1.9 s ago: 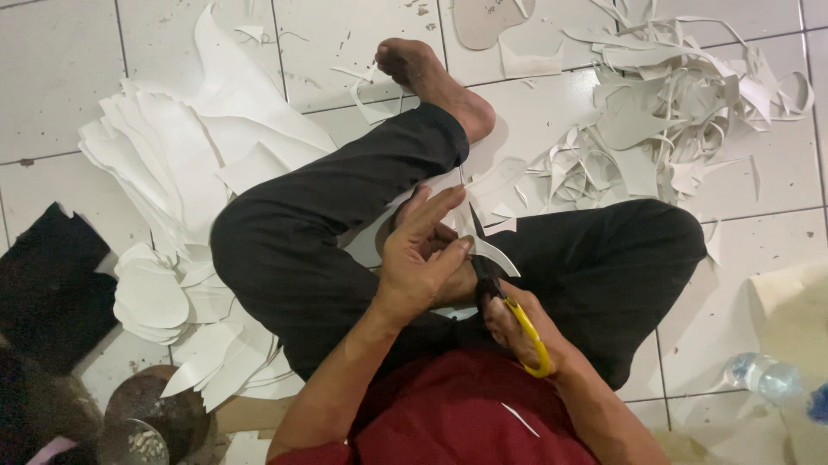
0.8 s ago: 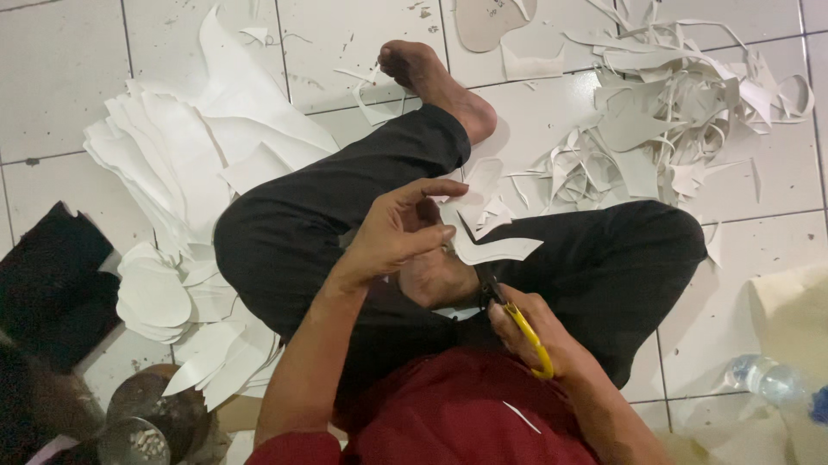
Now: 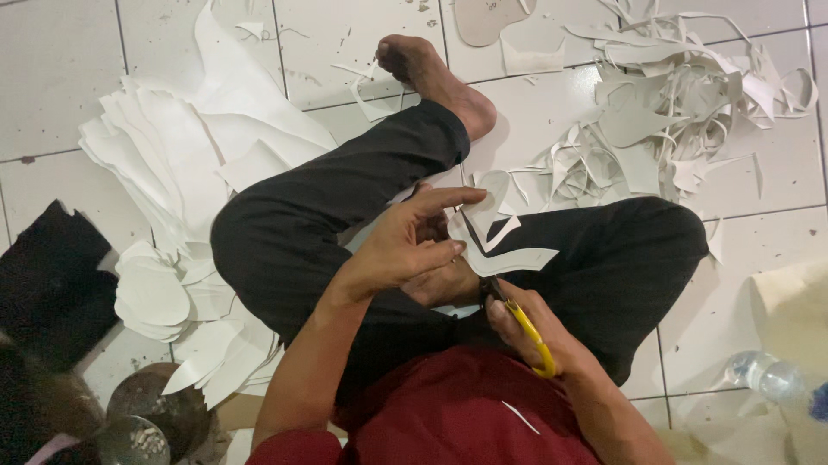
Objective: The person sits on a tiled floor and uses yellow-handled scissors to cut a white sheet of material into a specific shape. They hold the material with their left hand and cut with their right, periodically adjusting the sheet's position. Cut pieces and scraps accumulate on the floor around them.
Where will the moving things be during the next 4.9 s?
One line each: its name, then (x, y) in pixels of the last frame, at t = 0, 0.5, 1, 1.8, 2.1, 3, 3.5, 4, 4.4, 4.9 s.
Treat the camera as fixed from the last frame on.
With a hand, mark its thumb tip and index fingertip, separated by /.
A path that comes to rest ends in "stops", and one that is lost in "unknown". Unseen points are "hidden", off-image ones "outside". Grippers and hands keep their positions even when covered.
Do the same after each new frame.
yellow-handled scissors: (503, 300) (507, 296) (510, 291) (511, 289) (508, 292) (507, 283) (515, 286) (516, 282) (512, 282) (522, 261)
curved white cutout strip: (485, 264) (484, 264) (495, 264) (501, 245) (503, 238) (503, 254) (499, 258) (495, 263) (492, 261) (328, 250)
left hand: (464, 247)/(479, 192) (460, 232)/(473, 194) (469, 241)/(485, 194) (469, 235)/(460, 193) (473, 231)/(453, 191) (486, 235)/(476, 206) (484, 237)/(474, 204) (485, 237)/(481, 207) (476, 235)/(470, 201) (307, 242)/(291, 218)
right hand: (498, 302)/(488, 317) (507, 297)/(496, 313) (505, 307)/(493, 323) (504, 300)/(493, 324) (496, 296)/(489, 316) (496, 295)/(479, 268) (501, 286)/(502, 301) (501, 287)/(507, 301) (503, 287)/(508, 307) (512, 264)/(503, 285)

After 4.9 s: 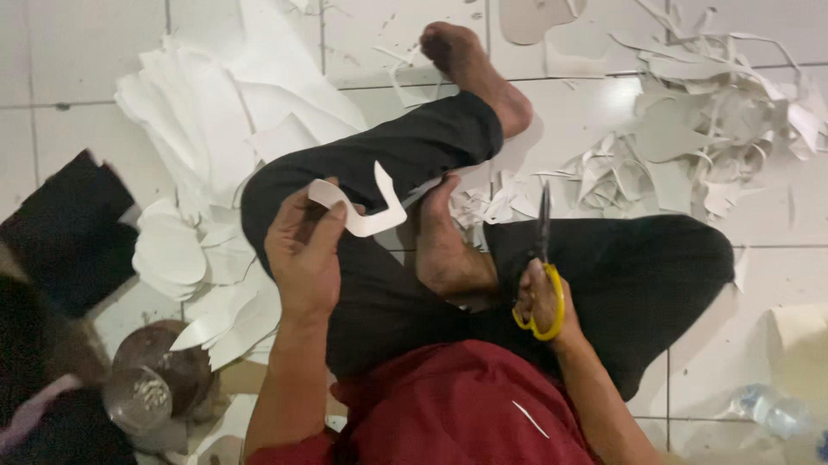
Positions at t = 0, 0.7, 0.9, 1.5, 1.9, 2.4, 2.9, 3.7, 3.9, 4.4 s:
yellow-handled scissors: (542, 262) (538, 265) (536, 264) (564, 260) (557, 259) (550, 264) (547, 265) (538, 267) (541, 262) (532, 266)
curved white cutout strip: (362, 222) (127, 284) (137, 292) hidden hidden hidden hidden hidden hidden hidden
bunch of white cut pieces: (226, 256) (226, 256) (226, 256) (226, 256) (226, 256) (226, 256) (226, 256) (214, 257) (207, 256) (225, 288)
left hand: (344, 211)/(331, 186) (109, 287)/(80, 287) (136, 295)/(109, 298) (265, 283)/(237, 274) (265, 270)/(254, 275) (245, 281)/(245, 287) (292, 311)/(285, 309) (220, 269)/(227, 280) (212, 277)/(215, 283) (214, 288)/(223, 298)
right hand: (532, 264)/(520, 284) (536, 260)/(521, 284) (536, 260)/(520, 283) (559, 258)/(541, 280) (550, 257)/(534, 277) (543, 260)/(526, 281) (543, 260)/(527, 284) (535, 262)/(521, 287) (537, 259)/(525, 285) (526, 262)/(518, 286)

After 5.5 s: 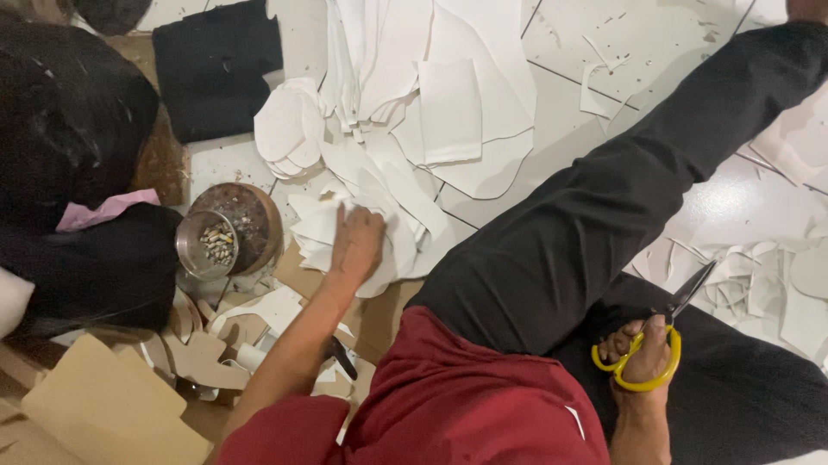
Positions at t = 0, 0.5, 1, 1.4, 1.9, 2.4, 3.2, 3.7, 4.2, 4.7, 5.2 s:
yellow-handled scissors: (662, 325) (660, 324) (663, 321) (663, 322) (665, 324) (651, 314) (656, 338) (662, 368) (685, 322) (704, 333) (619, 363)
white sheet with traced outlines: (450, 111) (450, 111) (450, 111) (450, 111) (450, 111) (450, 111) (488, 76) (524, 59) (695, 231) (694, 226) (702, 245)
bunch of white cut pieces: (356, 200) (378, 212) (352, 175) (341, 174) (349, 155) stops
left hand: (374, 230)/(376, 230) (394, 239)/(392, 246) (334, 190)/(333, 189) (317, 181)/(317, 176) (357, 169)/(330, 143) (430, 149)/(415, 124) (478, 120)/(472, 84) (504, 129)/(506, 101) (632, 263)/(652, 220) (650, 272)/(675, 219) (643, 263)/(699, 224)
right hand: (660, 318)/(631, 336) (658, 316)/(631, 334) (662, 316)/(630, 332) (664, 317)/(632, 332) (663, 317)/(633, 332) (644, 310)/(616, 318) (648, 332)/(619, 338) (647, 360)/(622, 366) (674, 328)/(627, 314) (698, 351)/(635, 327) (604, 359)/(600, 372)

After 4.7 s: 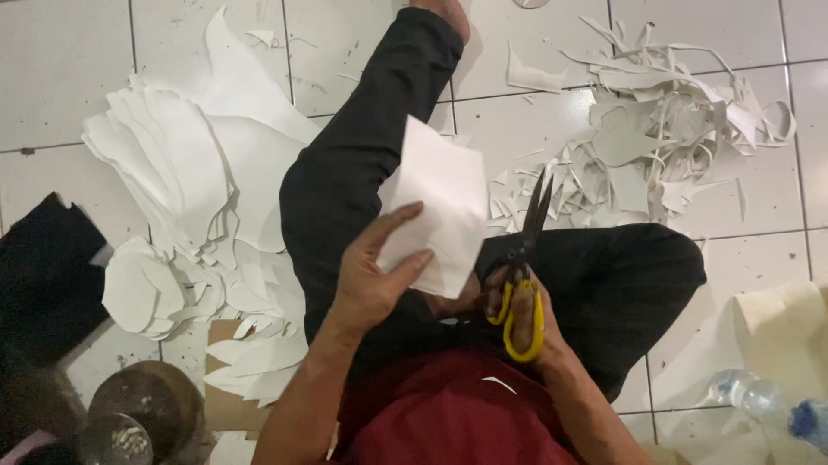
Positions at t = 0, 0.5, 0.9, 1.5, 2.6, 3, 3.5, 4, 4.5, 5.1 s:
yellow-handled scissors: (524, 271) (488, 332) (483, 326) (487, 330) (487, 320) (499, 310) (504, 302) (510, 296) (472, 355) (502, 287)
white sheet with traced outlines: (437, 209) (441, 225) (452, 240) (453, 265) (457, 198) (492, 227) (495, 231) (487, 235) (384, 133) (474, 214)
left hand: (433, 261)/(421, 213) (414, 262)/(424, 213) (424, 280)/(438, 223) (430, 277)/(452, 220) (449, 241)/(446, 211) (476, 258)/(473, 218) (473, 263)/(471, 217) (482, 267)/(479, 234) (394, 178)/(393, 138) (455, 245)/(468, 202)
right hand: (522, 292)/(482, 295) (473, 338)/(482, 349) (463, 336)/(462, 328) (465, 339)/(449, 320) (470, 326)/(473, 331) (479, 306)/(474, 320) (484, 305)/(481, 312) (489, 288)/(496, 322) (457, 357)/(456, 358) (492, 301)/(468, 302)

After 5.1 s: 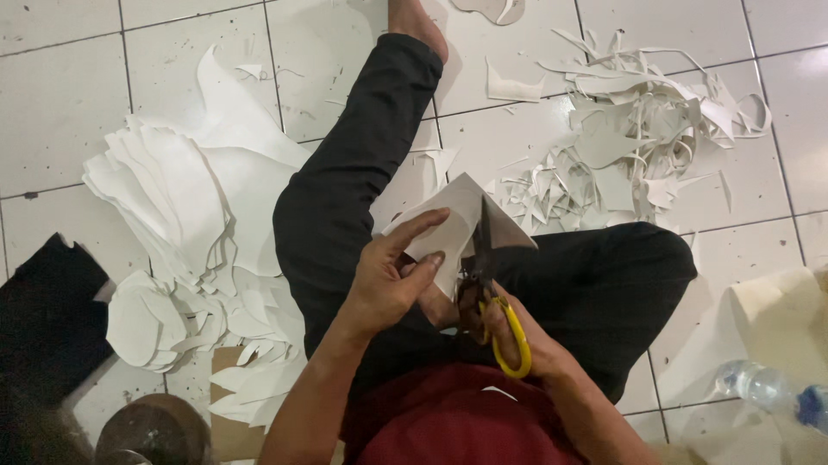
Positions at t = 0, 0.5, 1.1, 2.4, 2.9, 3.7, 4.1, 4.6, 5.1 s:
white sheet with traced outlines: (455, 226) (468, 232) (440, 228) (437, 216) (457, 224) (430, 205) (432, 206) (438, 214) (455, 220)
left hand: (440, 258)/(448, 216) (460, 267)/(460, 224) (413, 244)/(417, 203) (462, 232)/(445, 205) (480, 247)/(469, 213) (456, 237)/(451, 200) (458, 240)/(450, 199) (467, 235)/(455, 202) (482, 246)/(477, 209)
right hand: (481, 310)/(459, 312) (489, 294)/(470, 295) (487, 305)/(497, 324) (480, 298)/(468, 313) (492, 282)/(476, 303) (486, 309)/(467, 306) (487, 302)/(480, 321) (480, 301)/(472, 312) (489, 291)/(472, 300)

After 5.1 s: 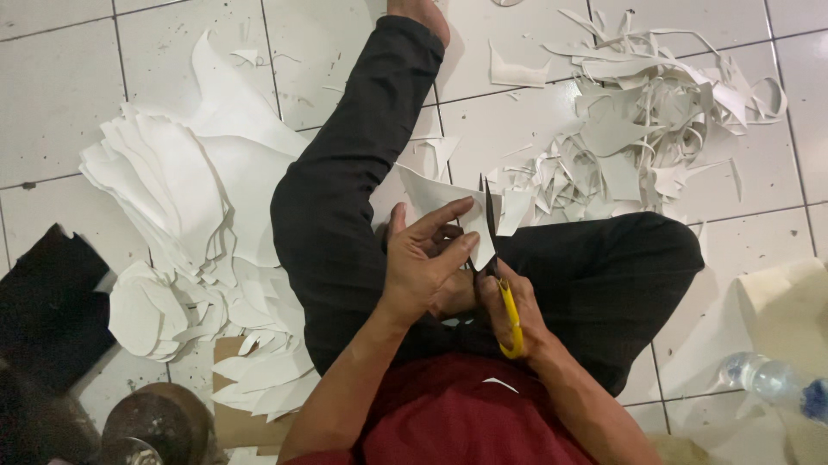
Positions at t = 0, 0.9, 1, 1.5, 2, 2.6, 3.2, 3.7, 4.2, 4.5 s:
yellow-handled scissors: (498, 274) (510, 283) (509, 283) (510, 256) (490, 279) (494, 281) (492, 278) (500, 285) (500, 299) (491, 297)
white sheet with traced outlines: (453, 209) (436, 206) (430, 202) (449, 194) (434, 186) (423, 183) (438, 192) (441, 192) (443, 201) (437, 197)
left hand: (480, 236)/(475, 199) (456, 240)/(462, 205) (451, 232)/(459, 208) (475, 239)/(476, 217) (465, 226)/(451, 190) (462, 223)/(443, 191) (465, 226)/(445, 182) (461, 237)/(446, 180) (445, 254)/(450, 196) (429, 222)/(413, 184)
right hand: (488, 282)/(471, 291) (499, 291)/(501, 301) (499, 289)/(499, 302) (485, 272)/(489, 279) (482, 291)/(461, 284) (479, 283)/(470, 296) (482, 289)/(468, 286) (488, 291)/(481, 299) (490, 310)/(491, 318) (482, 309)/(480, 320)

